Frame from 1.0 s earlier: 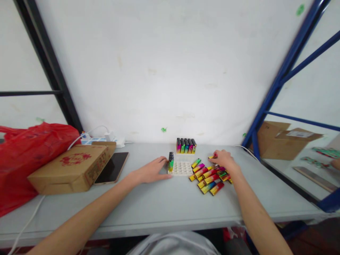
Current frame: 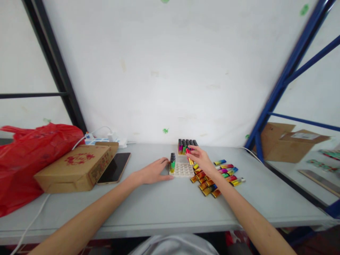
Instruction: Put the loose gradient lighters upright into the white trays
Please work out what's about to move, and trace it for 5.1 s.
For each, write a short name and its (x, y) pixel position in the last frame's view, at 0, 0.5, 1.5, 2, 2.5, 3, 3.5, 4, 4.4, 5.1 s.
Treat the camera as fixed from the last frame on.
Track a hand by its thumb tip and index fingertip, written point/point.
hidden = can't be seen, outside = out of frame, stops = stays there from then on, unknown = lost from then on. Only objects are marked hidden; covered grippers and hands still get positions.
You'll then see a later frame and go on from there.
red-gold lighter: (189, 154) (193, 155) (178, 164) (176, 168) (173, 168) stops
magenta-gold lighter: (201, 168) (201, 168) (201, 168) (201, 168) (201, 168) (201, 168) (199, 162) (193, 157) (194, 156) (188, 158)
right hand: (186, 155)/(187, 148) (189, 146)/(193, 160) (177, 161)/(180, 166) (176, 167)/(179, 169) (187, 158)/(189, 162) (205, 167)/(203, 165) (203, 163)/(203, 160) (191, 150)/(190, 153) (187, 150)/(193, 161) (183, 154)/(185, 160)

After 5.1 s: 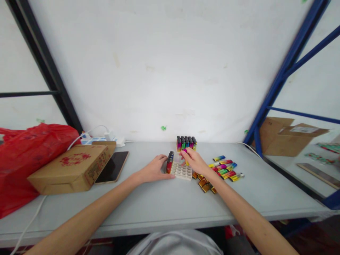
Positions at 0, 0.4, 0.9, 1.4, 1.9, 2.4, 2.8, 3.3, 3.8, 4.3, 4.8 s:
magenta-gold lighter: (186, 155) (178, 158) (176, 158) (176, 158) (176, 158) (176, 158) (176, 158) (176, 158) (176, 158) (176, 158) hidden
blue-gold lighter: (219, 158) (219, 158) (219, 158) (219, 158) (217, 159) (211, 150) (198, 147) (192, 154) (190, 154) (181, 160) (177, 160)
right hand: (181, 151)/(183, 158) (177, 155)/(180, 160) (178, 160)/(179, 161) (217, 155)/(221, 151) (214, 154)/(219, 152) (210, 152)/(208, 144) (194, 146)/(195, 143) (185, 150)/(193, 159) (184, 150)/(187, 156) (178, 154)/(184, 162) (176, 159)/(179, 159)

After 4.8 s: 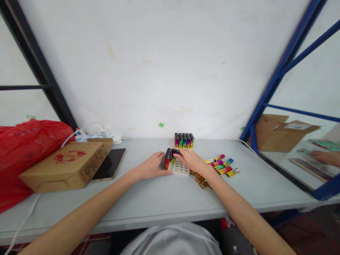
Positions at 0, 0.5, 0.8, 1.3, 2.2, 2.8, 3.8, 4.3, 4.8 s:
silver-gold lighter: (233, 171) (233, 171) (233, 171) (233, 171) (233, 173) (199, 140) (180, 157) (173, 158) (171, 159)
right hand: (173, 155)/(177, 156) (175, 154)/(179, 157) (172, 158)/(175, 155) (187, 147)/(189, 152) (241, 177)/(239, 173) (198, 132)/(196, 135) (177, 151)/(183, 158) (172, 155)/(176, 160) (170, 158)/(175, 160)

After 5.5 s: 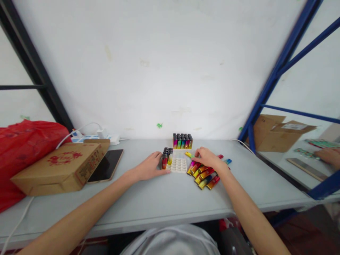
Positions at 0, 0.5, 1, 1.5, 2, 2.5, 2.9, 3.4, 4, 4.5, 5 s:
green-gold lighter: (191, 156) (189, 148) (187, 149) (186, 151) (185, 151) (175, 162) (169, 162) stops
silver-gold lighter: (206, 162) (206, 162) (206, 162) (206, 162) (206, 162) (206, 162) (206, 162) (206, 162) (201, 153) (192, 138) (186, 149)
right hand: (193, 158)/(196, 158) (188, 143)/(190, 147) (181, 145)/(183, 154) (180, 149)/(185, 157) (179, 148)/(183, 155) (173, 156)/(179, 163) (168, 162)/(173, 164) (199, 151)/(199, 152) (204, 155)/(204, 154) (194, 133)/(193, 136) (184, 141)/(188, 153)

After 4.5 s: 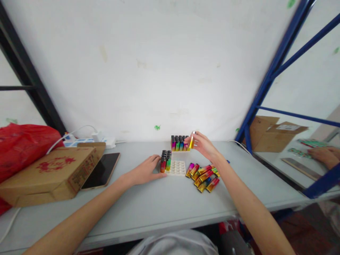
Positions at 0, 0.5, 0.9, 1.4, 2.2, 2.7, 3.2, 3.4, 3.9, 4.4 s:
silver-gold lighter: (192, 140) (185, 152) (186, 151) (173, 167) (167, 169) stops
red-gold lighter: (216, 160) (216, 160) (216, 160) (216, 160) (214, 159) (213, 158) (190, 146) (188, 151) stops
right hand: (192, 135)/(192, 137) (183, 143)/(187, 156) (182, 143)/(179, 154) (172, 157)/(176, 162) (200, 146)/(202, 149) (211, 155)/(213, 154) (188, 144)/(187, 147) (181, 147)/(187, 157) (179, 151)/(185, 159) (180, 150)/(186, 158)

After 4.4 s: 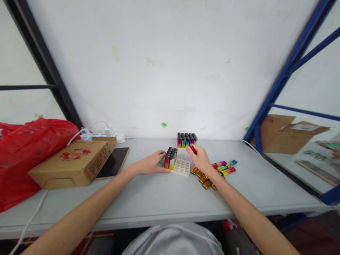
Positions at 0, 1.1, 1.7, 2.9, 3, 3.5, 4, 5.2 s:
red-gold lighter: (193, 150) (179, 155) (179, 155) (179, 155) (179, 155) (179, 155) (179, 155) hidden
magenta-gold lighter: (195, 167) (195, 167) (195, 167) (195, 150) (196, 147) (195, 148) (196, 147) (179, 157)
right hand: (186, 147)/(192, 155) (180, 158)/(182, 160) (197, 159)/(200, 155) (192, 152)/(192, 141) (191, 148)/(191, 142) (187, 145)/(194, 154) (189, 143)/(192, 152) (177, 156)/(181, 157)

